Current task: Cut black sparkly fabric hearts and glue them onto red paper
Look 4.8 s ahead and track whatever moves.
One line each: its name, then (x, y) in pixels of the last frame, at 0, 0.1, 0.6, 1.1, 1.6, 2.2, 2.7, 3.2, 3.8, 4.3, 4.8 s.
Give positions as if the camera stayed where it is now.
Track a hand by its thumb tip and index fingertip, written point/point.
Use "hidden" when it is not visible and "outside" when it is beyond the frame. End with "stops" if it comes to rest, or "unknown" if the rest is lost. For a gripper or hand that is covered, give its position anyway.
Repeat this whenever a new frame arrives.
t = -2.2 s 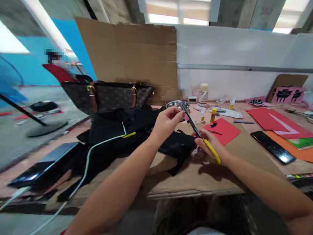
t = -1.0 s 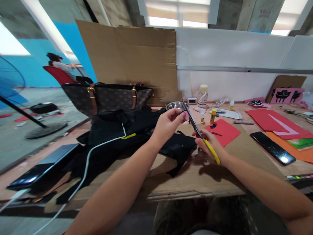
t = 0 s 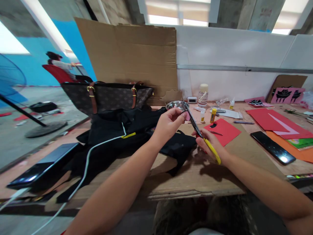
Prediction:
scissors with red and yellow handles: (200, 134) (200, 134) (200, 134) (200, 134) (200, 134) (201, 132) (213, 119) (210, 123) (212, 122) (212, 122) (199, 137)
small sparkly black fabric heart with pink paper template: (187, 117) (187, 117) (187, 117) (187, 116) (186, 116) (184, 115) (198, 128) (198, 131) (198, 131) (196, 129) (193, 124)
left hand: (189, 114)/(186, 119) (190, 114)/(186, 119) (190, 113)/(186, 118) (190, 113)/(186, 117) (189, 112)/(185, 117) (189, 112)/(184, 116) (202, 129)/(197, 130) (203, 131)/(198, 133) (202, 130)/(198, 134) (203, 129)/(197, 131) (199, 125)/(194, 125)
right hand: (193, 138)/(193, 136) (193, 137)/(193, 136) (193, 138)/(193, 136) (193, 138)/(193, 136) (192, 139)/(193, 136) (194, 135)/(195, 134) (200, 126)/(206, 120) (198, 130)/(202, 123) (199, 130)/(202, 123) (201, 125)/(204, 121) (202, 141)/(200, 137)

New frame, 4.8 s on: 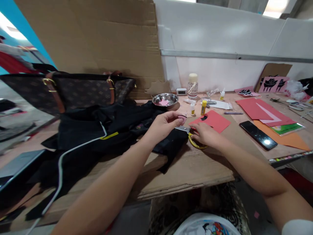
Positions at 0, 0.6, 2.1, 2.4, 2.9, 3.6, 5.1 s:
small sparkly black fabric heart with pink paper template: (181, 119) (180, 118) (199, 158) (199, 159) (199, 160) (199, 161) hidden
clear glue bottle with yellow label: (193, 109) (189, 105) (200, 148) (199, 147) (200, 149) (199, 149) (197, 151)
left hand: (187, 120)/(183, 120) (187, 117)/(183, 119) (197, 157)/(198, 159) (197, 156)/(198, 159) (198, 158)/(197, 161) stops
right hand: (192, 135)/(191, 131) (187, 108)/(188, 107) (203, 159)/(202, 159) (205, 158)/(202, 159) (206, 160)/(202, 162) (205, 159)/(202, 161) (203, 162)/(202, 162)

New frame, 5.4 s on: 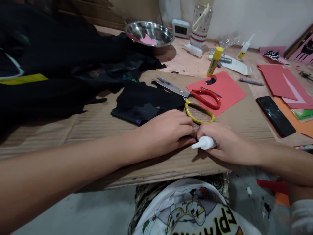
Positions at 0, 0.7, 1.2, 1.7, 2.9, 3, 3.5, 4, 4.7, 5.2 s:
clear glue bottle with yellow label: (206, 143) (208, 140) (209, 137) (208, 137) (235, 107) (230, 109) (215, 121) (212, 122) stops
left hand: (195, 137)/(191, 139) (195, 140)/(193, 140) (195, 139)/(196, 143) (194, 142)/(197, 146) (191, 145)/(197, 147) stops
right hand: (202, 145)/(201, 146) (200, 144)/(201, 143) (204, 142)/(201, 142) (202, 142)/(202, 141) (226, 99)/(223, 102) (218, 93)/(218, 106) (202, 112)/(205, 125) (198, 116)/(204, 127) (195, 117)/(204, 128) (195, 117)/(203, 127)

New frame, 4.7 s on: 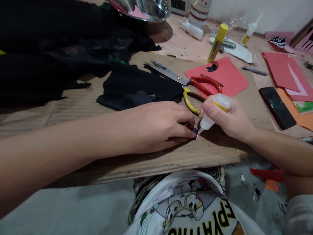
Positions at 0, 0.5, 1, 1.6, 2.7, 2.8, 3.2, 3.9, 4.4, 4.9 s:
clear glue bottle with yellow label: (215, 112) (215, 112) (214, 112) (214, 112) (213, 114) (213, 116) (213, 119) (230, 92) (219, 110) (215, 111)
right hand: (196, 104)/(205, 118) (196, 105)/(203, 117) (195, 105)/(204, 119) (193, 106)/(204, 119) (191, 111)/(204, 122) (190, 113)/(205, 123) (190, 117)/(204, 127) (215, 99)/(222, 88) (203, 103)/(209, 112) (195, 108)/(209, 116)

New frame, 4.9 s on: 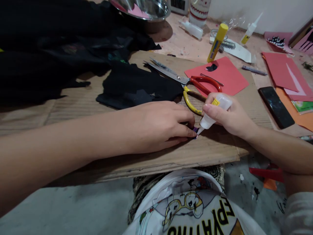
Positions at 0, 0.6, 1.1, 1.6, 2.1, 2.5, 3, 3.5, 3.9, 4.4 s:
clear glue bottle with yellow label: (216, 110) (215, 110) (215, 111) (215, 111) (215, 111) (215, 113) (216, 114) (226, 106) (217, 113) (217, 112)
right hand: (196, 107)/(209, 115) (195, 108)/(209, 114) (195, 108)/(209, 114) (194, 108)/(209, 114) (196, 108)/(210, 114) (193, 113)/(209, 117) (194, 115)/(210, 119) (206, 101)/(215, 110) (195, 113)/(212, 117) (195, 111)/(212, 115)

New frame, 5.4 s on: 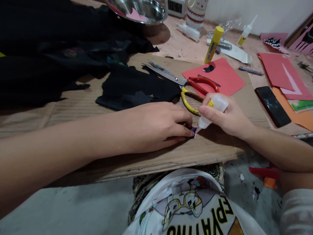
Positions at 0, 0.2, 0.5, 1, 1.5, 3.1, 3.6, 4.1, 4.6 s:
small sparkly black fabric heart with pink paper template: (194, 133) (193, 132) (194, 132) (194, 133) (193, 132) (195, 136) (194, 135) (194, 138) (200, 170)
clear glue bottle with yellow label: (213, 111) (212, 113) (213, 113) (214, 114) (214, 114) (185, 47) (179, 37) (186, 30) (186, 30)
left hand: (187, 135)/(193, 137) (186, 135)/(194, 138) (186, 134)/(194, 137) (186, 135)/(193, 137) (186, 135)/(193, 137) (190, 144)/(199, 133) (193, 143)/(195, 131) (193, 147)/(195, 135) (192, 173)/(196, 166)
right hand: (191, 110)/(208, 114) (190, 112)/(208, 116) (192, 113)/(210, 117) (193, 114)/(207, 117) (192, 115)/(208, 118) (180, 50)/(178, 37) (178, 44)/(179, 32) (201, 82)/(197, 84) (210, 68)/(201, 68)

